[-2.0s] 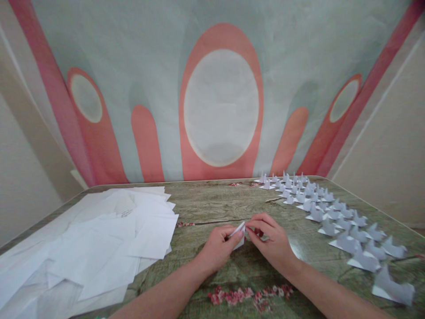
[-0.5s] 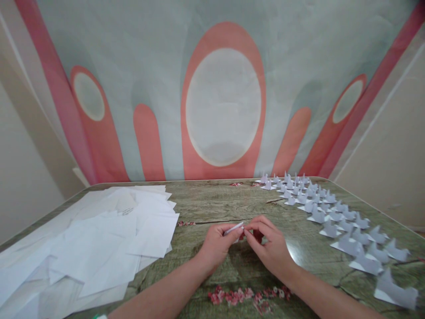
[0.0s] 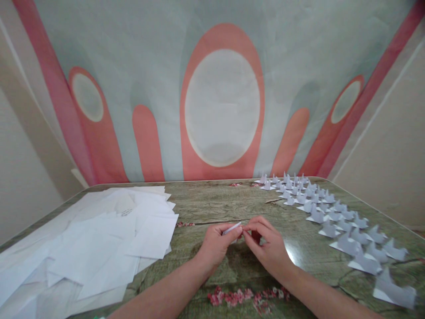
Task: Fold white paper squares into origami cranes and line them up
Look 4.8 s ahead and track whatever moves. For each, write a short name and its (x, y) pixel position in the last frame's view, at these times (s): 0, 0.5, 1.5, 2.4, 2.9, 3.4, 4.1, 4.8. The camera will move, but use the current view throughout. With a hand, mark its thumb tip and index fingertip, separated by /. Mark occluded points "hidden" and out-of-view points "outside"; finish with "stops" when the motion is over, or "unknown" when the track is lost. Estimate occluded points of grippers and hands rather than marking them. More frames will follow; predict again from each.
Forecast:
left hand: (244, 230)/(247, 231) (244, 230)/(247, 230) (243, 229)/(246, 231) (241, 227)/(247, 225) (243, 231)/(248, 224) (243, 231)/(244, 221) (243, 230)/(243, 225) (243, 229)/(243, 225)

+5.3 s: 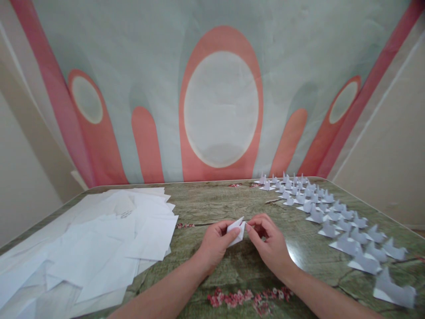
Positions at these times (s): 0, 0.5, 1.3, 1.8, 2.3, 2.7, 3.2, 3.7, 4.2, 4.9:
left hand: (242, 230)/(243, 227) (243, 230)/(243, 228) (239, 227)/(244, 226) (239, 227)/(236, 221) (240, 234)/(244, 226) (241, 234)/(242, 225) (240, 231)/(240, 232) (240, 229)/(238, 231) (239, 232)/(233, 231) (240, 260)/(242, 239)
right hand: (249, 227)/(249, 230) (249, 227)/(250, 228) (242, 233)/(242, 241) (243, 229)/(244, 236) (247, 227)/(246, 228) (247, 230)/(244, 227) (243, 231)/(242, 231) (244, 230)/(243, 234) (243, 230)/(246, 226) (244, 234)/(243, 230)

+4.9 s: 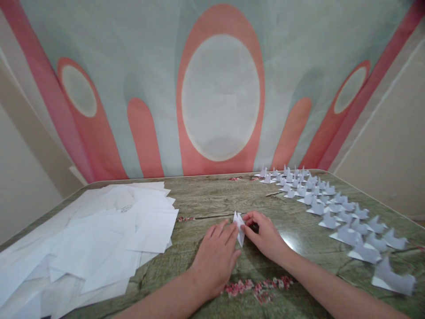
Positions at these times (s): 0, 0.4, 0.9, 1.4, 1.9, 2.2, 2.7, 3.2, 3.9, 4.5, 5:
left hand: (240, 252)/(242, 231) (245, 256)/(243, 231) (246, 258)/(243, 231) (247, 253)/(243, 230) (243, 250)/(239, 232) (241, 249)/(239, 231) (240, 247)/(239, 232) (236, 242)/(238, 227) (231, 239)/(228, 213) (232, 232)/(227, 210) (235, 236)/(231, 216)
right hand: (244, 226)/(243, 222) (245, 226)/(244, 221) (251, 239)/(241, 231) (251, 241)/(244, 234) (254, 239)/(247, 236) (250, 240)/(242, 234) (254, 235)/(246, 236) (244, 227)/(247, 226) (241, 235)/(240, 231) (239, 235)/(239, 233) (242, 232)/(243, 236)

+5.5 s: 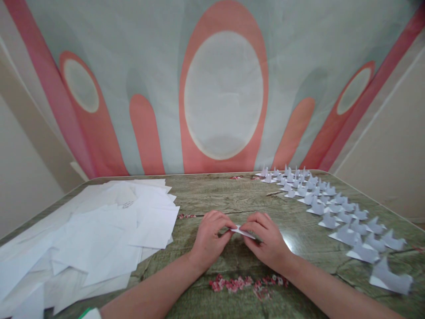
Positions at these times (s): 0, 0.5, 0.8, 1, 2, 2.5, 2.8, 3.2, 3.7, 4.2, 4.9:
right hand: (247, 233)/(241, 232) (245, 231)/(244, 235) (245, 235)/(244, 241) (245, 237)/(242, 242) (243, 234)/(244, 240) (242, 232)/(244, 238) (242, 233)/(242, 236) (241, 233)/(243, 235) (242, 233)/(243, 234) (242, 233)/(243, 232) (251, 243)/(240, 237)

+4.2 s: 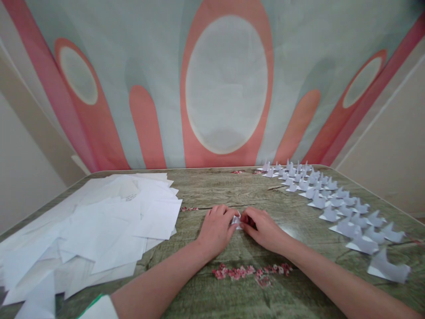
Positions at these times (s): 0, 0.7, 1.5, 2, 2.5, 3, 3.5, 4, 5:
left hand: (237, 225)/(240, 217) (236, 226)/(238, 219) (246, 252)/(241, 227) (242, 249)/(238, 229) (244, 242)/(241, 228) (241, 243)/(238, 232) (241, 244)/(239, 229) (239, 243)/(237, 229) (239, 241)/(238, 229)
right hand: (244, 225)/(244, 225) (252, 235)/(241, 229) (251, 236)/(242, 229) (253, 235)/(242, 228) (253, 235)/(242, 229) (248, 230)/(238, 221) (247, 229)/(238, 221) (252, 230)/(237, 220) (257, 229)/(243, 231)

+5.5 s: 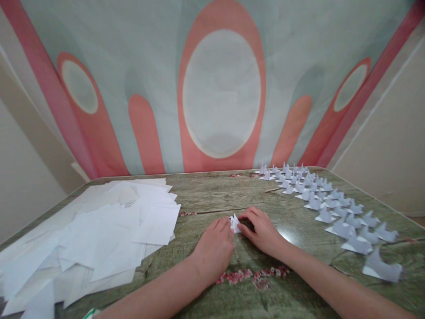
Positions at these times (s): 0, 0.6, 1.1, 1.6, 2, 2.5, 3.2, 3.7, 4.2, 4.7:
white origami crane: (235, 224) (234, 224) (237, 226) (238, 233) (236, 232) stops
left hand: (236, 245)/(235, 232) (230, 227)/(228, 211) (231, 229)/(235, 218) (232, 235)/(235, 219) (230, 234)/(235, 218) (237, 234)/(232, 237) (237, 233)/(238, 236) (238, 231)/(236, 236) (237, 229)/(233, 234) (238, 231)/(237, 233)
right hand: (241, 226)/(240, 221) (241, 230)/(242, 228) (241, 227)/(240, 231) (240, 235)/(242, 237) (239, 233)/(241, 235) (240, 233)/(240, 236) (239, 230)/(240, 234) (239, 228)/(239, 232) (240, 228)/(240, 231) (240, 225)/(242, 230)

